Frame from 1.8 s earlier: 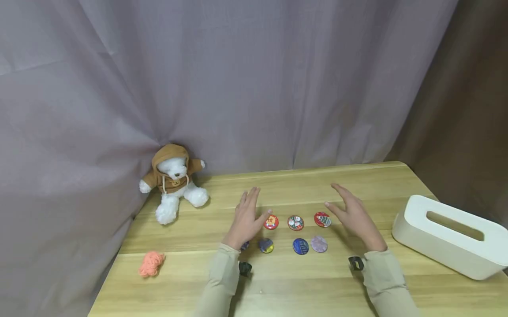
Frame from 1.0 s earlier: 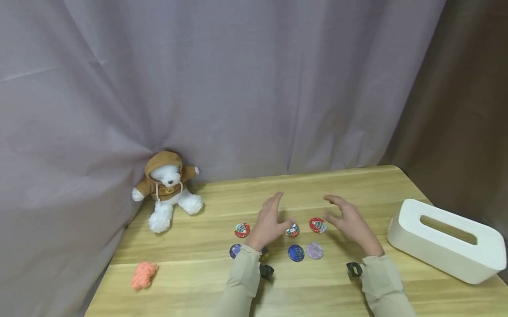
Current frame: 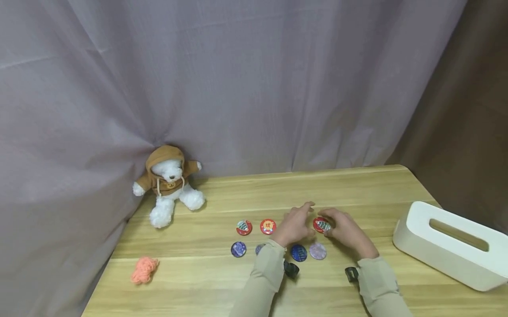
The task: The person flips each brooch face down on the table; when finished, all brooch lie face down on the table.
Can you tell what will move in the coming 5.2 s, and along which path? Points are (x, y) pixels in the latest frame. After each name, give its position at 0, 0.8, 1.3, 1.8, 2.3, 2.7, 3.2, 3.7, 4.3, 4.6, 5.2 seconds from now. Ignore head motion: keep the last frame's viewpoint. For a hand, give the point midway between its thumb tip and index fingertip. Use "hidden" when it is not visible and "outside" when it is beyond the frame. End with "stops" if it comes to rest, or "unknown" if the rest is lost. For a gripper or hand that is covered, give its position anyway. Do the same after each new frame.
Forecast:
left hand: (322, 217) (323, 228) (322, 230) (324, 229) (326, 230) (324, 226) (323, 225) (323, 223) (322, 226) stops

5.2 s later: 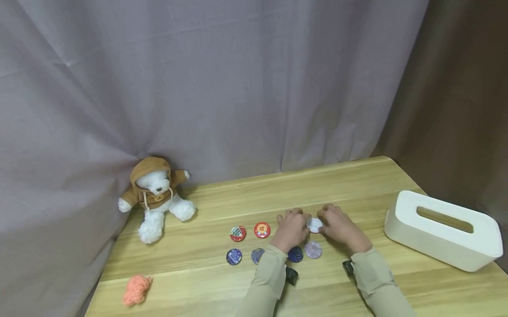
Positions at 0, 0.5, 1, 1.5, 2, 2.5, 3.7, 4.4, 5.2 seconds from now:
left hand: (317, 224) (307, 212) (303, 214) (293, 221) (290, 228) (289, 229) (292, 232) (290, 227) (289, 222)
right hand: (326, 223) (318, 209) (307, 217) (302, 222) (301, 226) (301, 230) (301, 230) (301, 225) (300, 224)

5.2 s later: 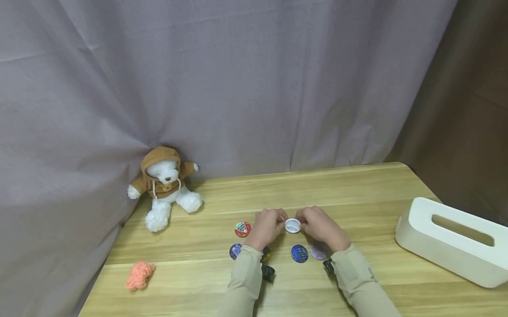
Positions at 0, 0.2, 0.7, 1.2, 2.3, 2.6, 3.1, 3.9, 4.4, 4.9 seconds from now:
left hand: (295, 222) (296, 223) (295, 227) (295, 228) (288, 224) (283, 223) (276, 227) (270, 229) stops
right hand: (307, 225) (306, 223) (307, 226) (307, 229) (301, 225) (295, 223) (285, 225) stops

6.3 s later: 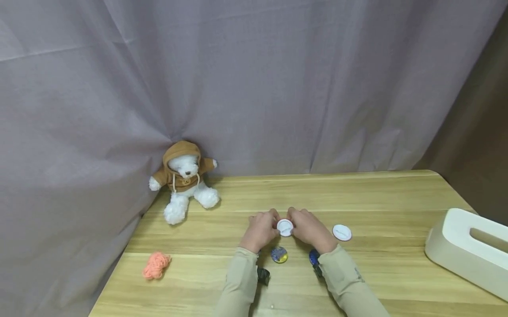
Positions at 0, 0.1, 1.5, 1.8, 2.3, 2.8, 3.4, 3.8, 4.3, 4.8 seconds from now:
left hand: (287, 226) (288, 227) (282, 225) (276, 225) (266, 224) (262, 230) (263, 232) (263, 230) (261, 226) (262, 223)
right hand: (300, 225) (300, 226) (296, 225) (289, 221) (277, 224) (274, 230) (274, 230) (275, 229) (275, 223) (274, 222)

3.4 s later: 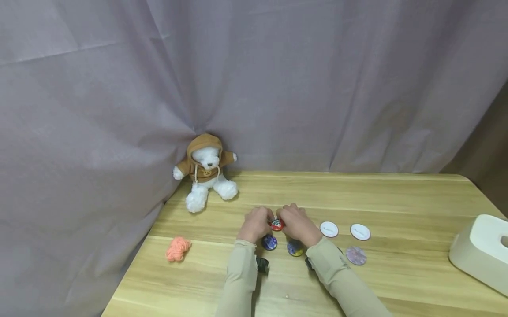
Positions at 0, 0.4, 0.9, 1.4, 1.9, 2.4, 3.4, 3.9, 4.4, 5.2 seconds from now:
left hand: (280, 227) (279, 224) (278, 220) (278, 218) (279, 218) (281, 222) (281, 221) (275, 232) (273, 242) (274, 246)
right hand: (291, 225) (291, 224) (292, 219) (291, 217) (290, 219) (292, 221) (288, 224) (285, 229) (289, 237) (286, 244)

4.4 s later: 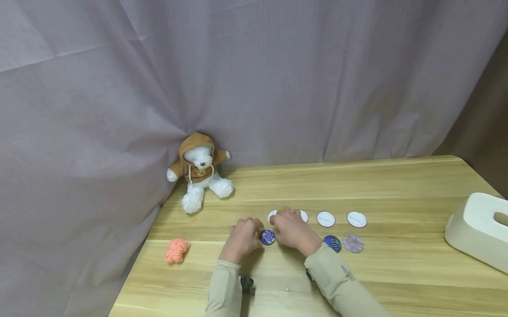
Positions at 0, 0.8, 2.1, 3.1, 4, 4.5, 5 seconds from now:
left hand: (271, 237) (272, 241) (270, 231) (271, 235) (298, 236) (298, 244) (297, 244)
right hand: (287, 231) (284, 238) (280, 232) (284, 235) (300, 235) (304, 241) (309, 243)

